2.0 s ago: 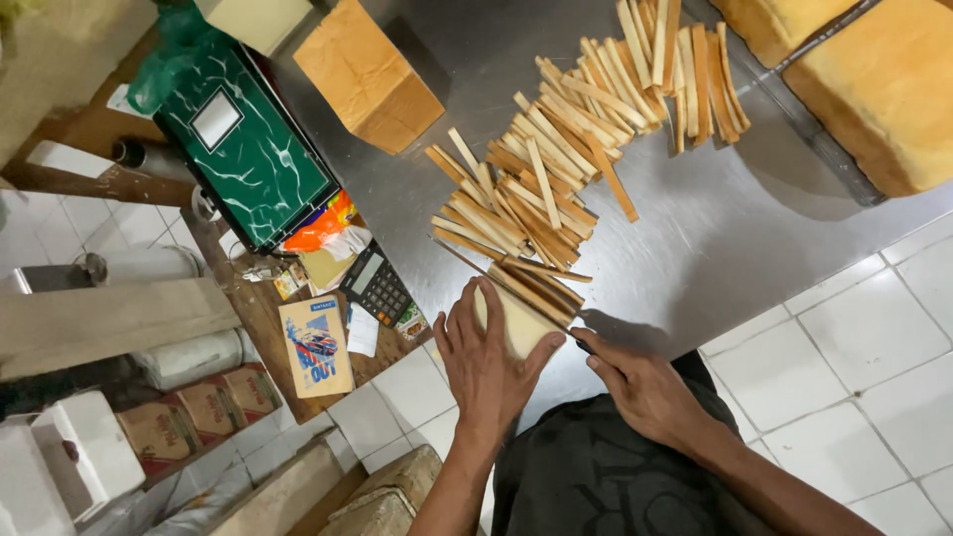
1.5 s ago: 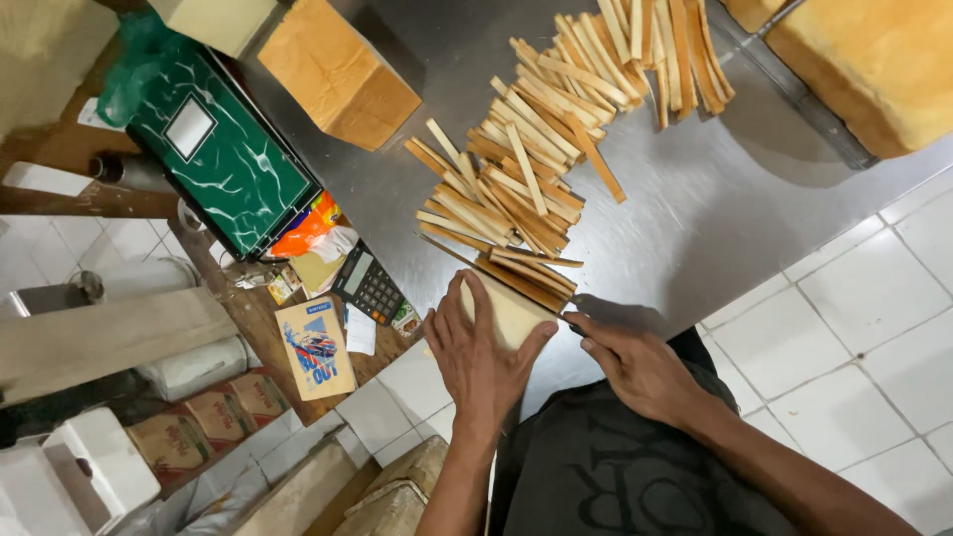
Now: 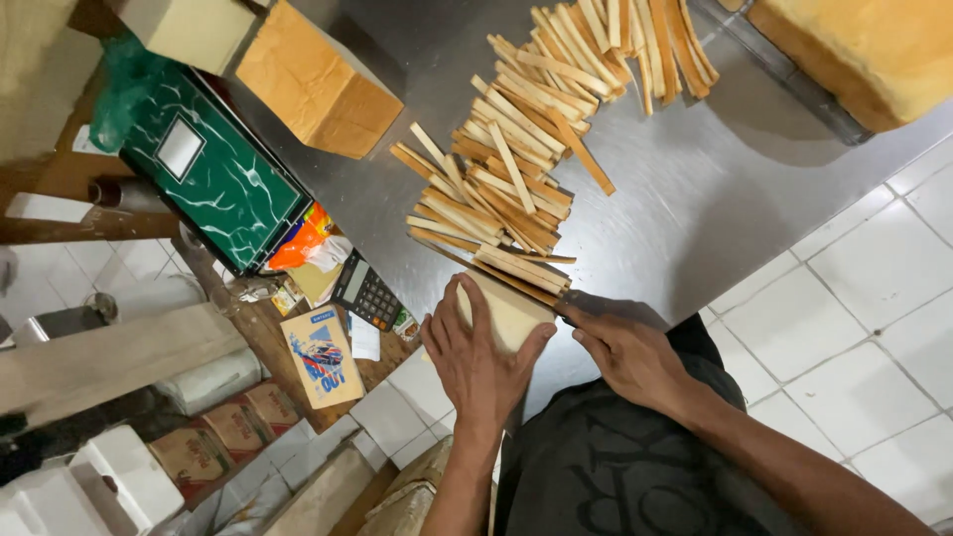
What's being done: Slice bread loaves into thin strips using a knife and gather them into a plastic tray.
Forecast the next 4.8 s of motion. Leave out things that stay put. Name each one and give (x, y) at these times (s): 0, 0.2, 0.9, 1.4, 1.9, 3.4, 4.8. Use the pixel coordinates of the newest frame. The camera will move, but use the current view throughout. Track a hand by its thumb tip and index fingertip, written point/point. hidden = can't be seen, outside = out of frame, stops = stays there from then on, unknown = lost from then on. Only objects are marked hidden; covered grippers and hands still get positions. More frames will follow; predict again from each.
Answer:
black-handled bread knife: (521, 292) (559, 312) (547, 307) (551, 307) (584, 319) (660, 210) (653, 141)
stack of crustless white bread: (506, 313) (509, 311) (512, 308) (512, 308) (514, 308) (516, 306) (554, 310)
left hand: (554, 326)/(465, 274) (559, 329)/(468, 270) (560, 329)/(472, 268) (558, 326)/(474, 270) (560, 323)/(473, 270) (470, 310)/(465, 286) (495, 329)/(505, 302)
right hand: (578, 336)/(565, 305) (625, 367)/(607, 326) (609, 353)/(595, 321) (610, 354)/(594, 324) (642, 368)/(627, 339) (717, 276)/(697, 248) (565, 305)/(565, 281)

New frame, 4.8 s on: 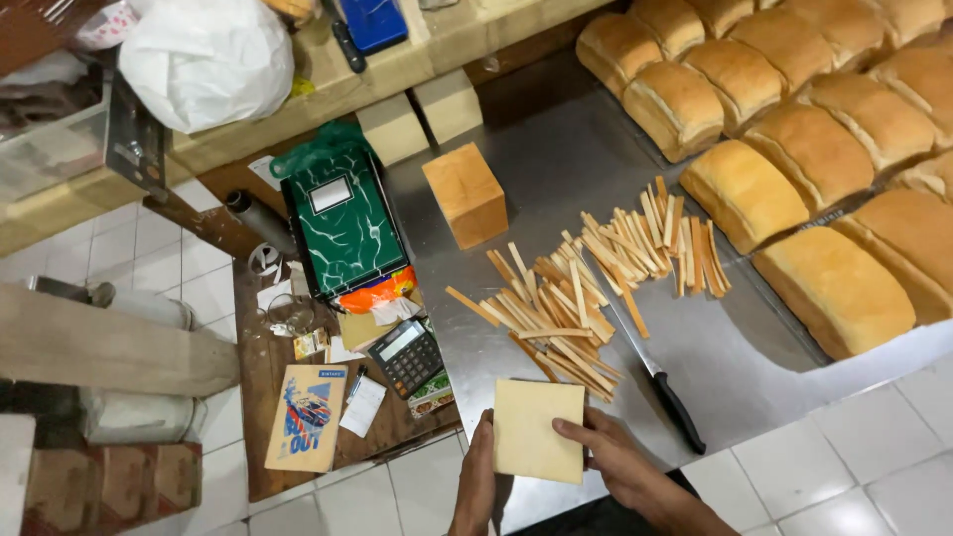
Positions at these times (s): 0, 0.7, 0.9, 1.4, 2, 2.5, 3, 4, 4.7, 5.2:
black-handled bread knife: (643, 354) (643, 354) (643, 354) (643, 354) (643, 354) (643, 354) (643, 354) (643, 354) (643, 354) (616, 329)
stack of crustless white bread: (538, 430) (549, 420) (579, 373) (578, 153) (543, 91) (543, 99) (539, 100) (521, 104) (513, 77) (513, 77)
left hand: (484, 423)/(492, 412) (517, 421)/(514, 397) (530, 391)/(525, 362) (563, 357)/(510, 353) (577, 362)/(526, 350) (570, 351)/(519, 345) (561, 353)/(517, 351) (538, 394)/(524, 386) (566, 327)/(510, 317) (542, 324)/(489, 310)
right hand: (556, 422)/(554, 411) (578, 414)/(574, 369) (611, 353)/(586, 345) (601, 147)/(593, 147) (543, 70)/(536, 74) (553, 86)/(546, 98) (580, 135)/(581, 148) (512, 86)/(508, 103) (621, 227)/(625, 227) (637, 367)/(657, 362)

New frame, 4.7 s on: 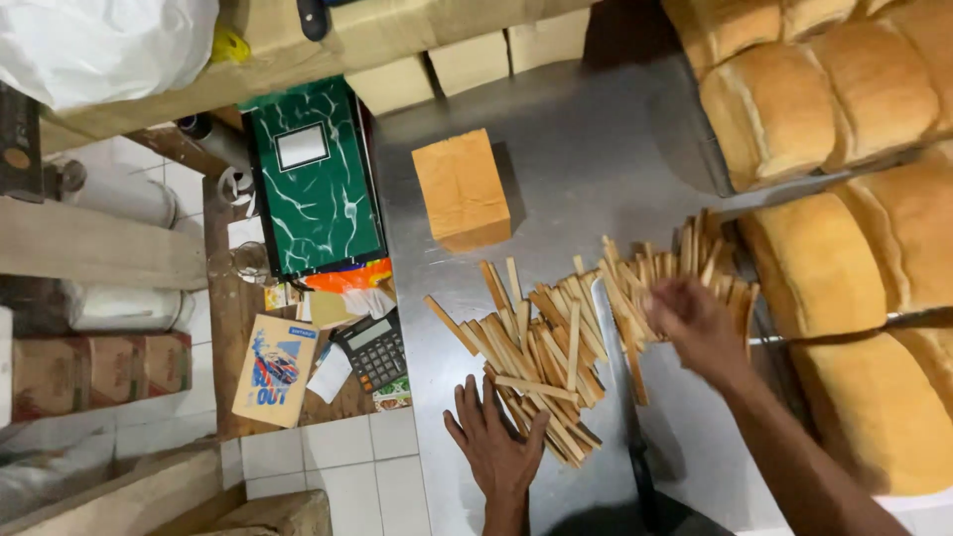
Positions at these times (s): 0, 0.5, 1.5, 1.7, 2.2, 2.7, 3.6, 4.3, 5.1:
black-handled bread knife: (627, 405) (616, 380) (643, 182) (629, 197) (661, 198) stops
pile of bread crust strips: (584, 328) (584, 328) (579, 343) (595, 344) (629, 327) stops
bread slice with crust: outside outside outside outside outside (720, 121) (506, 468) (522, 490) (610, 508)
clear plastic bag: outside outside outside outside outside (702, 6) (558, 454) outside outside
left hand: (547, 409)/(485, 376) (517, 404)/(459, 368) (480, 392)/(452, 371) (521, 402)/(483, 372) (514, 318)/(477, 280) (606, 230)/(641, 203) (499, 440)/(459, 404) (508, 456)/(465, 414) (579, 463)/(558, 408)
right hand: (650, 304)/(657, 298) (620, 470)/(645, 466) (673, 239)/(674, 218) (656, 244)/(663, 221) outside (839, 192)/(833, 184) outside outside outside

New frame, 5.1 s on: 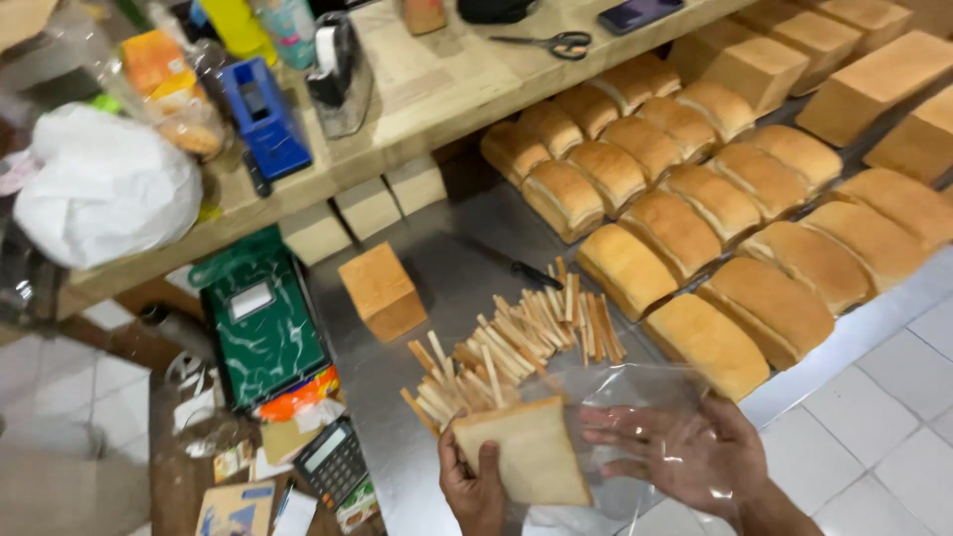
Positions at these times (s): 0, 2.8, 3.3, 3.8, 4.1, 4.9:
bread slice with crust: (521, 453) hidden hidden (528, 397) (425, 317) (275, 358)
clear plastic bag: (640, 439) (145, 469) (226, 459) (233, 467) stops
left hand: (492, 440)/(464, 415) (132, 525)/(116, 534) (261, 475)/(265, 485) (210, 498)/(235, 491) (192, 507)/(211, 502) (305, 379)/(310, 363)

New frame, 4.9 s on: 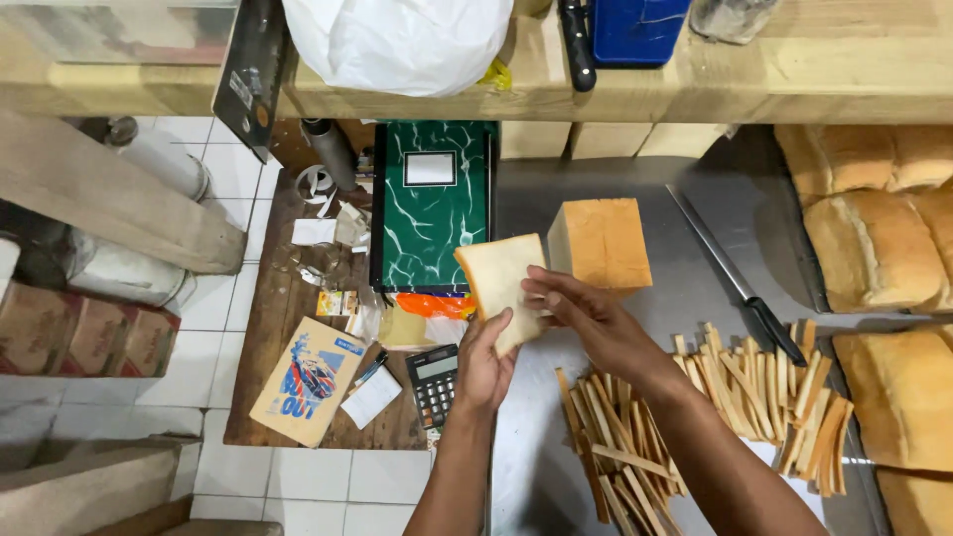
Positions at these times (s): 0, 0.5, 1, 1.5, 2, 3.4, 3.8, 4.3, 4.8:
square bread loaf with crust: (600, 246) (600, 246) (600, 246) (600, 246) (600, 246) (603, 236) (600, 235) (606, 283) (633, 434)
bread slice with crust: (509, 290) (511, 295) (510, 304) (498, 273) (517, 252) (560, 240) (557, 234) (556, 276) (652, 440)
left hand: (505, 313)/(514, 292) (473, 296)/(513, 281) (457, 322)/(499, 296) (494, 282)/(488, 266) (522, 255)/(510, 239) (566, 223)/(541, 216) (561, 217)/(545, 208) (652, 287)/(579, 243) outside/(545, 409)
right hand: (552, 299)/(531, 276) (539, 363)/(530, 303) (594, 326)/(603, 280) (622, 299)/(621, 270) (637, 264)/(647, 234) (622, 242)/(626, 218) (615, 243)/(620, 216) (646, 310)/(631, 297) (644, 413)/(613, 384)

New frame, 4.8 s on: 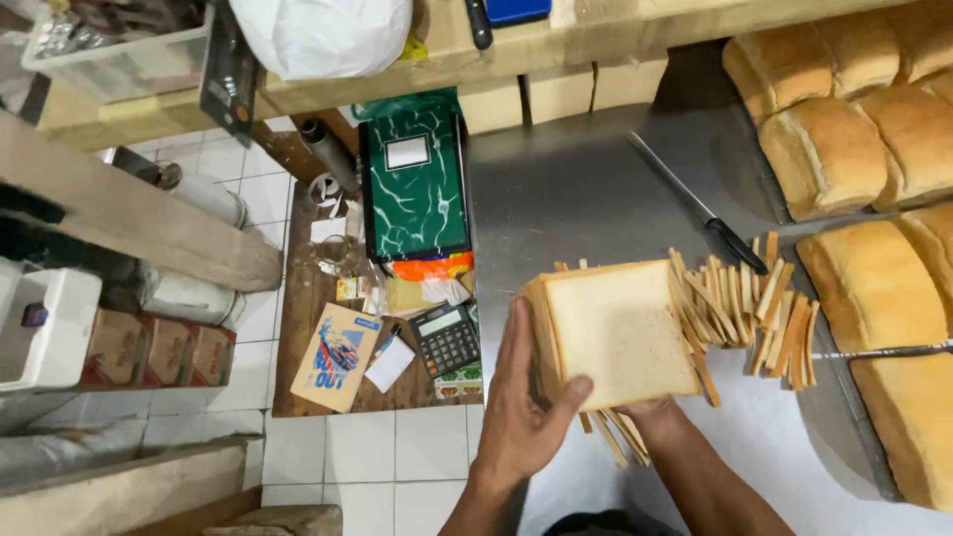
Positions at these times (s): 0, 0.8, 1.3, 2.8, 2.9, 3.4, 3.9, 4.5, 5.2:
pile of bread crust strips: (707, 313) (707, 313) (707, 313) (660, 323) (657, 313) (641, 351) stops
square bread loaf with crust: (608, 338) (575, 452) (576, 432) (538, 468) (538, 464) (545, 456) (548, 440) (557, 445) (566, 468)
bread slice with crust: (621, 335) (573, 435) (574, 419) (496, 473) (496, 470) (504, 464) (509, 445) (472, 463) (475, 470)
left hand: (589, 390)/(514, 307) outside/(504, 433) (567, 481)/(553, 423) (485, 493)/(484, 430) (486, 491)/(486, 429) outside/(486, 435) (534, 502)/(499, 433) (468, 461)/(464, 458) (438, 459)/(420, 426)
right hand: (623, 328)/(594, 311) (634, 434)/(580, 395) (633, 422)/(578, 395) (570, 362)/(553, 331) (568, 349)/(555, 317) (567, 535)/(574, 428) (546, 506)/(527, 458) (558, 509)/(536, 450) (486, 510)/(481, 451)

